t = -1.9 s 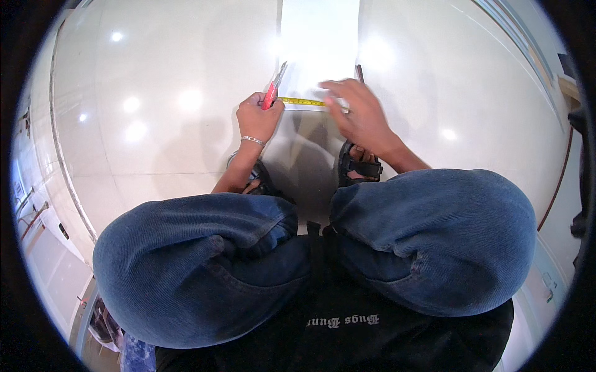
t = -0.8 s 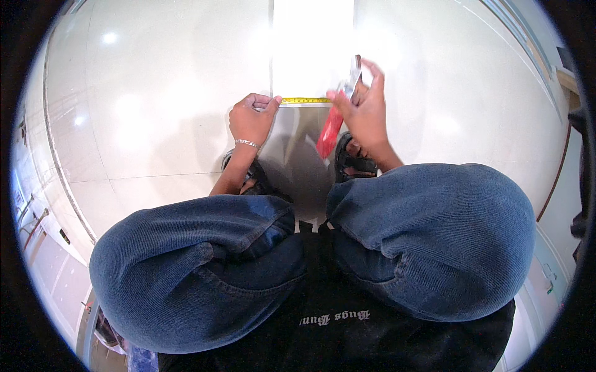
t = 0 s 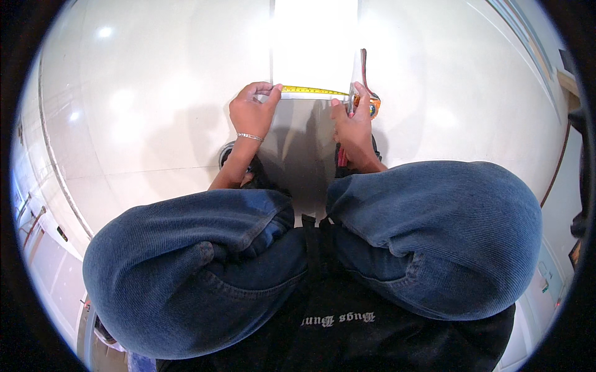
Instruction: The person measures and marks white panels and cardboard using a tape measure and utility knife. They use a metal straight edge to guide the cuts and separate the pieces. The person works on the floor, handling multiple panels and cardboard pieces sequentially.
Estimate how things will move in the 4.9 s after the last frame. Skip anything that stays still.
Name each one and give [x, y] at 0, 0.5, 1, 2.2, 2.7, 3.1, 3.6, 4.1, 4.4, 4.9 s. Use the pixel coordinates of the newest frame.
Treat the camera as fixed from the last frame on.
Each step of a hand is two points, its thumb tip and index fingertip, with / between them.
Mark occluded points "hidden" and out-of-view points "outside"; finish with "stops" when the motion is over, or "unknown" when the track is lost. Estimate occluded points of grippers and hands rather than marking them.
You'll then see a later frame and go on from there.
red utility knife: [343, 151] [348, 151] [355, 151] [313, 159] [310, 156] [310, 156] [311, 156] [312, 156] [315, 158] [319, 158]
right hand: [336, 98]/[352, 85] [341, 101]/[348, 98] [342, 97]/[357, 89] [304, 113]/[314, 121] stops

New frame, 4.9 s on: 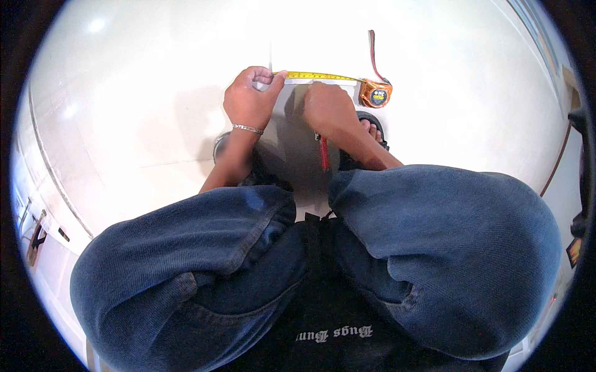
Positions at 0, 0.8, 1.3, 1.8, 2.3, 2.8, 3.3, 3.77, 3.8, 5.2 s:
red utility knife: [323, 144] [386, 67] [384, 84] [392, 85] [393, 80] [391, 78] [442, 109] [399, 52] [398, 52] [402, 61]
orange tape measure: [375, 94] [371, 93] [377, 83] [380, 85] [378, 82] [379, 81] [436, 106] [388, 50] [388, 50] [392, 58]
long white panel: [316, 35] [316, 35] [316, 35] outside outside [249, 54] [257, 52] [255, 44] stops
left hand: [284, 73]/[268, 78] [281, 74]/[265, 78] [266, 52]/[246, 42] [280, 27]/[265, 19] [178, 27]/[167, 42] [150, 111]/[141, 120] [146, 113]/[135, 112] outside outside outside
right hand: [307, 92]/[315, 101] [371, 65]/[380, 70] [366, 89]/[378, 71] [375, 77]/[374, 84] [379, 71]/[374, 80] [375, 69]/[373, 82] [428, 96]/[434, 97] [381, 43]/[386, 48] [382, 42]/[386, 48] [385, 49]/[389, 55]

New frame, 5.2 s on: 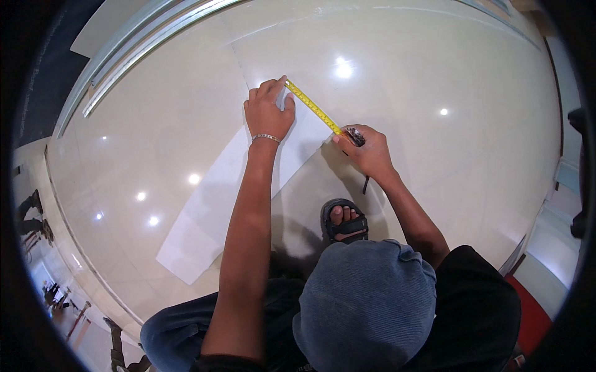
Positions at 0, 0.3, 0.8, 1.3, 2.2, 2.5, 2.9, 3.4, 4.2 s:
red utility knife: [357, 138] [356, 141] [371, 134] [320, 177] [278, 162] stops
orange tape measure: [347, 139] [350, 141] [346, 148] [351, 152] [341, 149] stops
right hand: [337, 137]/[346, 136] [340, 139]/[346, 136] [361, 127]/[362, 125] [310, 132]/[308, 151] [288, 131]/[290, 139] [289, 127]/[291, 138] [287, 130]/[291, 138] [289, 134]/[295, 133] [289, 127]/[293, 130]

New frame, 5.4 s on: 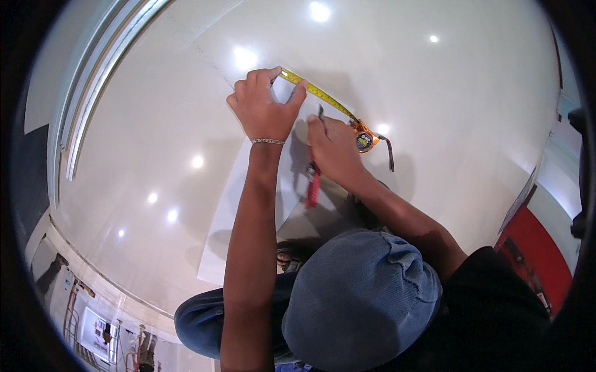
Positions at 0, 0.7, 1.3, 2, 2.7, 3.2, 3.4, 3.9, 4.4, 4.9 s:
red utility knife: [314, 175] [396, 161] [384, 68] [386, 140] hidden hidden hidden outside hidden outside
orange tape measure: [364, 139] [387, 116] outside stops
long white panel: [277, 177] [277, 177] [248, 169] [209, 189] [169, 194] [168, 161] stops
metal channel straight edge: [102, 45] [102, 45] [102, 45] [102, 45] [102, 45] [102, 45] [102, 45] outside outside [52, 153]
left hand: [301, 84]/[280, 71] [269, 89]/[246, 71] [241, 240]/[254, 250] [175, 210]/[176, 206] [254, 185]/[216, 172] [262, 182]/[224, 180] [267, 181]/[232, 177] [267, 233]/[238, 231] [258, 170]/[226, 173] [301, 115]/[257, 87]
right hand: [310, 123]/[311, 139] [372, 122]/[393, 108] [371, 73]/[378, 64] [337, 116]/[349, 109] [441, 83]/[454, 71] [427, 10]/outside outside outside outside outside

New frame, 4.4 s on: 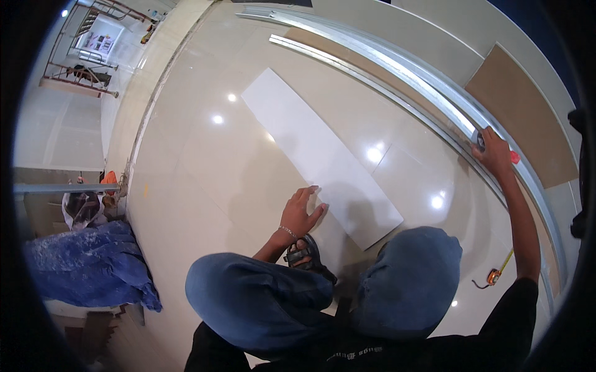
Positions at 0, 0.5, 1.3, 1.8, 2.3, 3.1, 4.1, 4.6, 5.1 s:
red utility knife: [512, 156] [443, 178] [423, 215] [442, 244] [433, 261] [439, 256] [435, 264] [433, 252] [427, 251]
metal channel straight edge: [428, 93] [356, 102] [343, 174] [347, 173] [339, 184] [337, 180] [332, 179] stops
left hand: [324, 208]/[316, 187] [363, 223]/[374, 191] [280, 148]/[264, 143] [267, 117]/[242, 112] [258, 118]/[240, 116] [260, 124]/[245, 119] [255, 124]/[245, 125] [255, 129]/[244, 124] [252, 123]/[246, 114]
right hand: [475, 148]/[482, 134] [431, 193]/[438, 169] [380, 210]/[386, 194] [428, 258]/[445, 233] [427, 268]/[435, 251] [436, 264]/[441, 244] [434, 262]/[437, 255] [428, 254]/[437, 235] [422, 256]/[433, 235]

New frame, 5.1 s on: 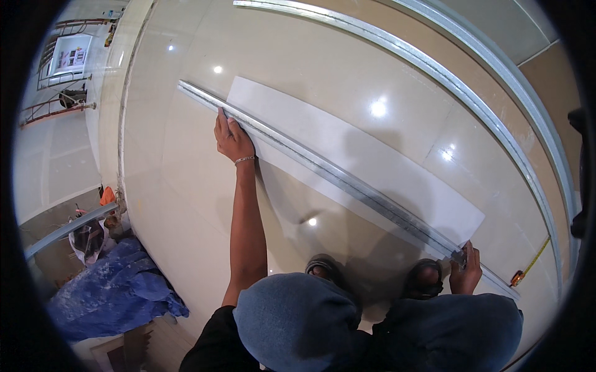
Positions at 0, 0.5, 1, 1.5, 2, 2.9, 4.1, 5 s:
red utility knife: [460, 259] [459, 259] [458, 260] [453, 267] [512, 278] [485, 286] [485, 285] [475, 267]
orange tape measure: [517, 278] [517, 278] [517, 278] [517, 278] [513, 272] [530, 211] stops
metal channel straight edge: [349, 182] [366, 197] [389, 210] [383, 218] [351, 205] [388, 204] [392, 207] [356, 181]
left hand: [230, 119]/[219, 108] [228, 114]/[215, 109] [213, 107]/[198, 103] [217, 106]/[202, 94] [208, 105]/[198, 101] [210, 105]/[197, 99] [207, 103]/[194, 99] [223, 106]/[212, 100]
right hand: [455, 263]/[469, 241] [454, 261]/[465, 243] [448, 258]/[464, 241] [443, 264]/[457, 250] [503, 275]/[517, 267] [462, 263]/[474, 247] [462, 260]/[474, 245] [468, 267]/[479, 250]

